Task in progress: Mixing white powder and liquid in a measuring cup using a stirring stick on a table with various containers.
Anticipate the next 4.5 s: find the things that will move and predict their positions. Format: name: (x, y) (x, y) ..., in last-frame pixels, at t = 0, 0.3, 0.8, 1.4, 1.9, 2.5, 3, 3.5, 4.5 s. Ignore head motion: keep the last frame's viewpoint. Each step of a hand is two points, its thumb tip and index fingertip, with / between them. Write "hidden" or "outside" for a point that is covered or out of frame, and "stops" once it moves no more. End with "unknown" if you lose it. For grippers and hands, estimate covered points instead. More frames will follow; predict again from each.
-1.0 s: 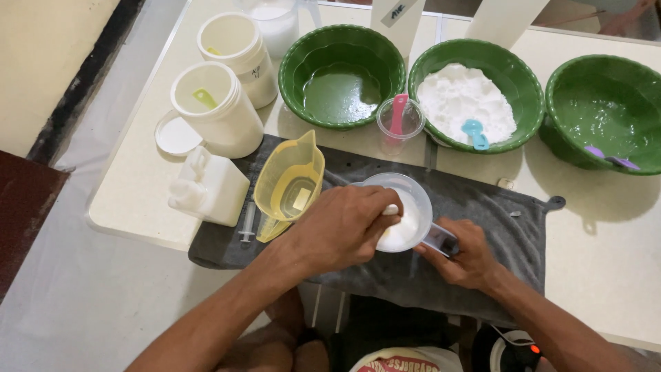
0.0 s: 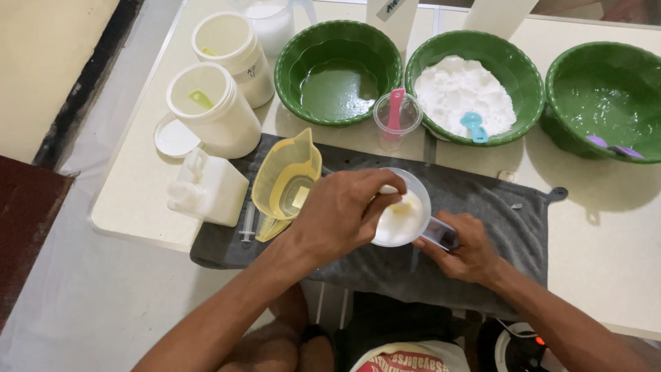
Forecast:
white stirring stick with yellow tip: (395, 198) (388, 196) (394, 203) (391, 198) (383, 206) (385, 205) (367, 193) (377, 189) (368, 193)
left hand: (395, 195)/(401, 190) (389, 191)/(395, 186) (392, 197)/(400, 190) (387, 190)/(396, 188) (384, 197)/(390, 196) (382, 190)/(392, 189) (360, 175)/(364, 174) (369, 175)/(376, 173) (367, 176)/(369, 179)

